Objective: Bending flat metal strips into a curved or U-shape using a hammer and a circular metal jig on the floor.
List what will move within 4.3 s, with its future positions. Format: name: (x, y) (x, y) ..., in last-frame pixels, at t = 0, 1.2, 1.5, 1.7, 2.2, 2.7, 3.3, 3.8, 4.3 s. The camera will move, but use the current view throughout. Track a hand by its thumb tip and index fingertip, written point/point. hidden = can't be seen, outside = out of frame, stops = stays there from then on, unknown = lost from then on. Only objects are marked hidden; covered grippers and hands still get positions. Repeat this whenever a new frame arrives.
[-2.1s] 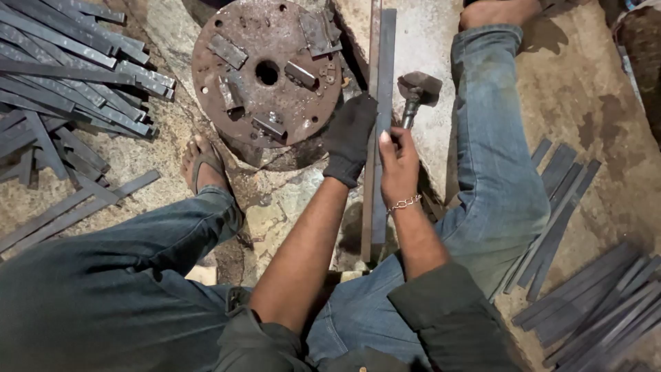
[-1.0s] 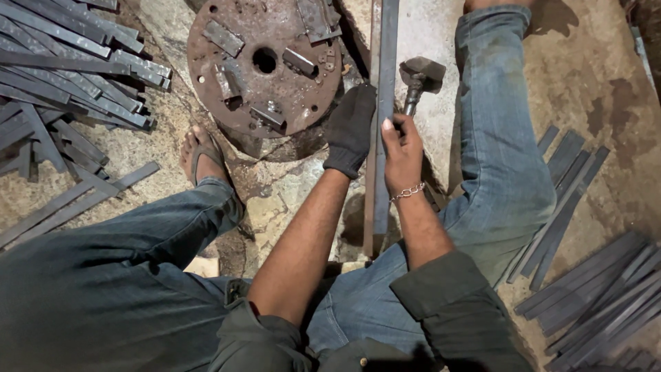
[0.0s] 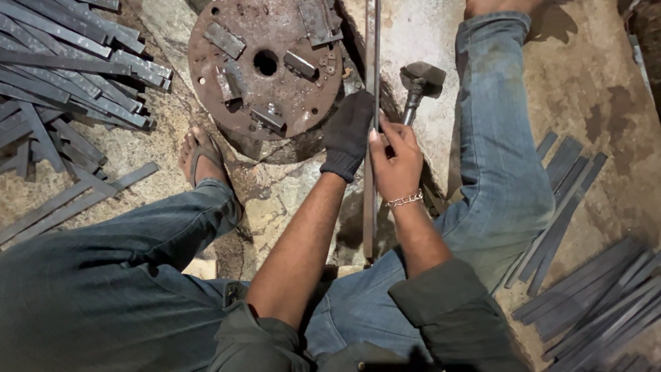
flat grey metal strip: (376, 112) (372, 127) (371, 131) (371, 133) (369, 133) (372, 141) (1, 101) (128, 79) (128, 79)
long rusty straight bar: (370, 124) (366, 139) (366, 141) (365, 140) (364, 139) (356, 155) (331, 158) (349, 173) (344, 156)
left hand: (366, 100)/(363, 95) (364, 109)/(365, 103) (363, 110)/(364, 108) (361, 109)/(364, 108) (364, 120)/(363, 106) (355, 141)/(352, 129) (317, 145)/(315, 136) (321, 158)/(323, 144) (343, 143)/(349, 143)
right hand: (374, 135)/(380, 117) (368, 137)/(376, 120) (367, 137)/(375, 121) (366, 141)/(374, 122) (365, 146)/(374, 122) (376, 149)/(377, 131) (103, 177)/(87, 117) (290, 189)/(293, 157) (614, 219)/(625, 211)

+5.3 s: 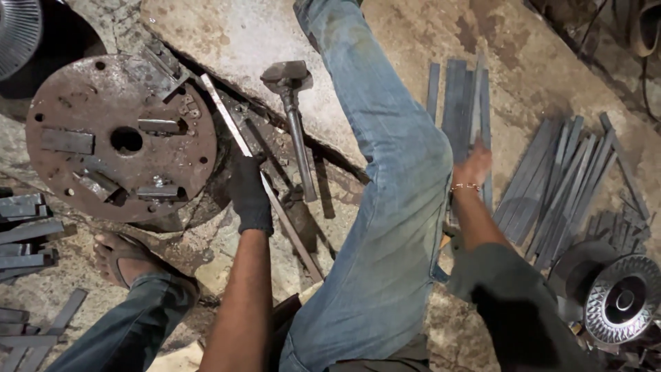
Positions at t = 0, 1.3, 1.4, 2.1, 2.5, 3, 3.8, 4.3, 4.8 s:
long rusty straight bar: (258, 174) (262, 162) (262, 162) (267, 168) (269, 167) (266, 167) (267, 168) (265, 164) (247, 151)
flat grey metal strip: (486, 134) (486, 134) (486, 134) (486, 134) (486, 134) (486, 134) (493, 124) (455, 111) (400, 96)
bunch of flat grey metal strips: (462, 114) (457, 106) (457, 104) (440, 99) (439, 97) (444, 94) (428, 79) stops
left hand: (246, 156)/(258, 161) (252, 148)/(270, 147) (252, 148)/(270, 147) (261, 153)/(271, 151) (258, 151)/(274, 153) (257, 154)/(270, 153) (258, 154)/(270, 153) (254, 150)/(267, 149) (233, 142)/(243, 134)
right hand: (446, 150)/(478, 139) (439, 130)/(469, 115) (438, 130)/(467, 114) (443, 127)/(464, 122) (446, 127)/(458, 118) (454, 125)/(460, 124) (489, 158)/(497, 153) (456, 141)/(460, 136) (398, 120)/(399, 79)

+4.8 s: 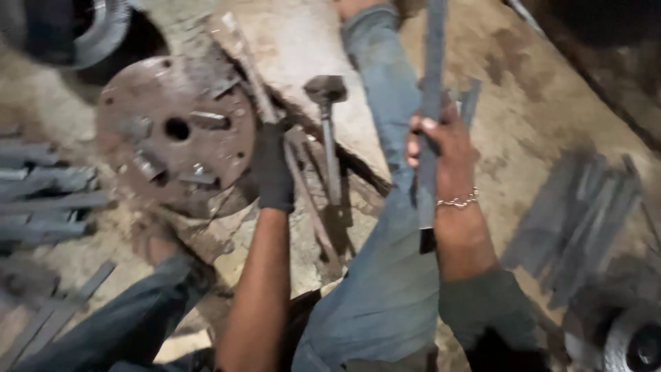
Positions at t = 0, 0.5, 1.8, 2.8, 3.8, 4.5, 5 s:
long rusty straight bar: (282, 143) (288, 139) (289, 147) (282, 148) (294, 145) (294, 150) (274, 167)
flat grey metal strip: (431, 109) (270, 122) (268, 145) (273, 137) (274, 134) (272, 144) (287, 140)
left hand: (271, 132)/(281, 127) (268, 124)/(266, 115) (255, 116)/(259, 109) (264, 124)/(260, 116) (272, 122)/(271, 111) (265, 116)/(268, 112) (266, 159)/(263, 160)
right hand: (429, 125)/(433, 90) (294, 169)/(294, 140) (288, 161)/(283, 136) (286, 163)/(290, 143) (296, 159)/(291, 145) (286, 161)/(285, 145) (293, 156)/(301, 134)

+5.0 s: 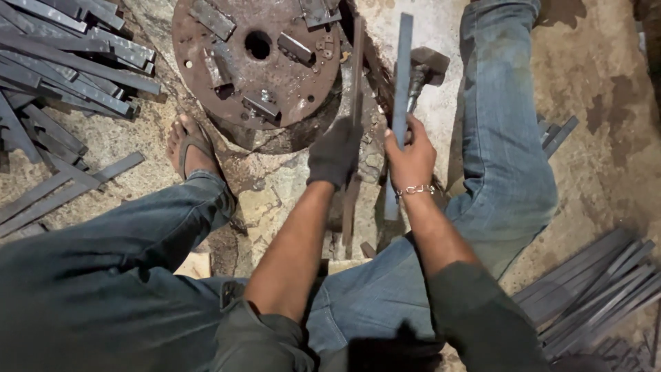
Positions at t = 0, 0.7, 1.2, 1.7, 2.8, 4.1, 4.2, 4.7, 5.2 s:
long rusty straight bar: (354, 134) (346, 137) (371, 128) stops
metal-handled hammer: (418, 83) (418, 83) (418, 83) (452, 48) (416, 82) (440, 86) stops
flat grey metal strip: (399, 116) (389, 77) (385, 69) (394, 69) (390, 90) (401, 92) (411, 95) (413, 86) (428, 53)
left hand: (360, 124)/(352, 123) (348, 162)/(334, 164) (374, 116)/(378, 131) (379, 127)/(381, 146) (376, 153)/(381, 171) (402, 142)/(392, 167) (394, 123)/(396, 141) (375, 147)/(376, 157) (413, 91)/(424, 109)
right hand: (388, 133)/(406, 115) (376, 102)/(393, 95) (401, 113)/(428, 106) (422, 103)/(421, 116) (405, 117)/(409, 132) (404, 113)/(410, 83) (411, 102)/(413, 83) (433, 87)/(433, 86) (433, 114)/(447, 107)

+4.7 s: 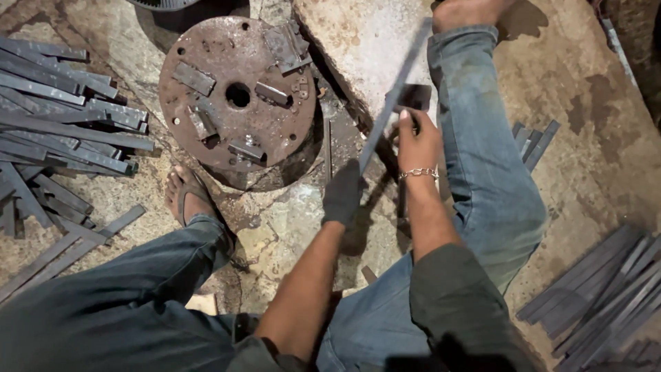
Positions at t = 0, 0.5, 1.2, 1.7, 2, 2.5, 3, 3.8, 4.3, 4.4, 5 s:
metal-handled hammer: (412, 109) (412, 109) (418, 109) (389, 91) (390, 84) (404, 88) (418, 101) (426, 105) (416, 110) (412, 111) (358, 103)
flat grey metal strip: (388, 109) (393, 82) (371, 92) (373, 118) (374, 130) (375, 139) (380, 93) (402, 69) (355, 85) (347, 78) (267, 102)
left hand: (360, 171)/(363, 179) (385, 118)/(399, 132) (360, 139)/(371, 150) (364, 166)/(373, 185) (365, 176)/(375, 190) (361, 196)/(371, 216) (370, 149)/(377, 168) (403, 120)/(423, 125) (337, 139)/(331, 142) (319, 137)/(314, 139) (232, 162)/(231, 166)
right hand: (404, 111)/(404, 109) (412, 133)/(424, 125) (407, 144)/(417, 146) (388, 131)/(402, 138) (390, 127)/(401, 134) (393, 129)/(406, 139) (403, 131)/(411, 146) (414, 129)/(400, 136) (401, 129)/(393, 147) (398, 128)/(392, 147) (365, 136)/(369, 146)

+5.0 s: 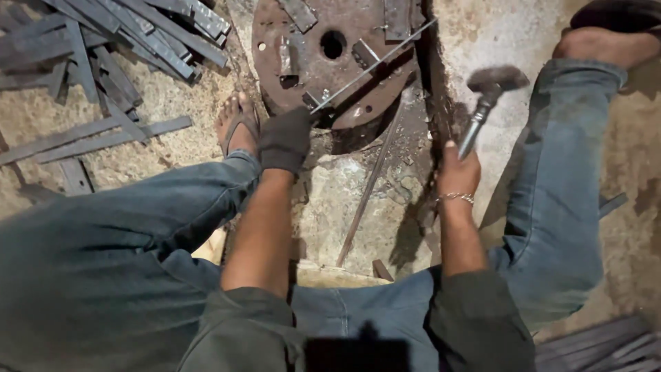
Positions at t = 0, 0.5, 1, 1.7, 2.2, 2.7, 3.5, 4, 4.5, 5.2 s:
metal-handled hammer: (483, 107) (353, 111) (385, 84) (501, 99) (455, 117) (451, 115) (394, 108) (372, 103) (351, 116) (415, 81)
flat grey metal strip: (370, 69) (361, 62) (350, 66) (346, 76) (350, 65) (360, 58) (353, 54) (369, 71) (357, 68) (340, 83)
left hand: (309, 117)/(304, 121) (297, 113)/(301, 111) (289, 122)/(294, 114) (295, 130)/(295, 127) (294, 122)/(298, 115) (303, 116)/(302, 118) (298, 121)/(298, 125) (303, 116)/(307, 116) (295, 127)/(295, 116) (293, 149)/(285, 147)
right hand: (453, 143)/(451, 155) (362, 152)/(379, 152) (380, 143)/(397, 140) (420, 134)/(425, 139) (399, 154)/(416, 139) (398, 159)/(422, 154) (383, 169)/(400, 169) (370, 159)/(387, 159) (365, 169)/(383, 167) (395, 135)/(422, 125)

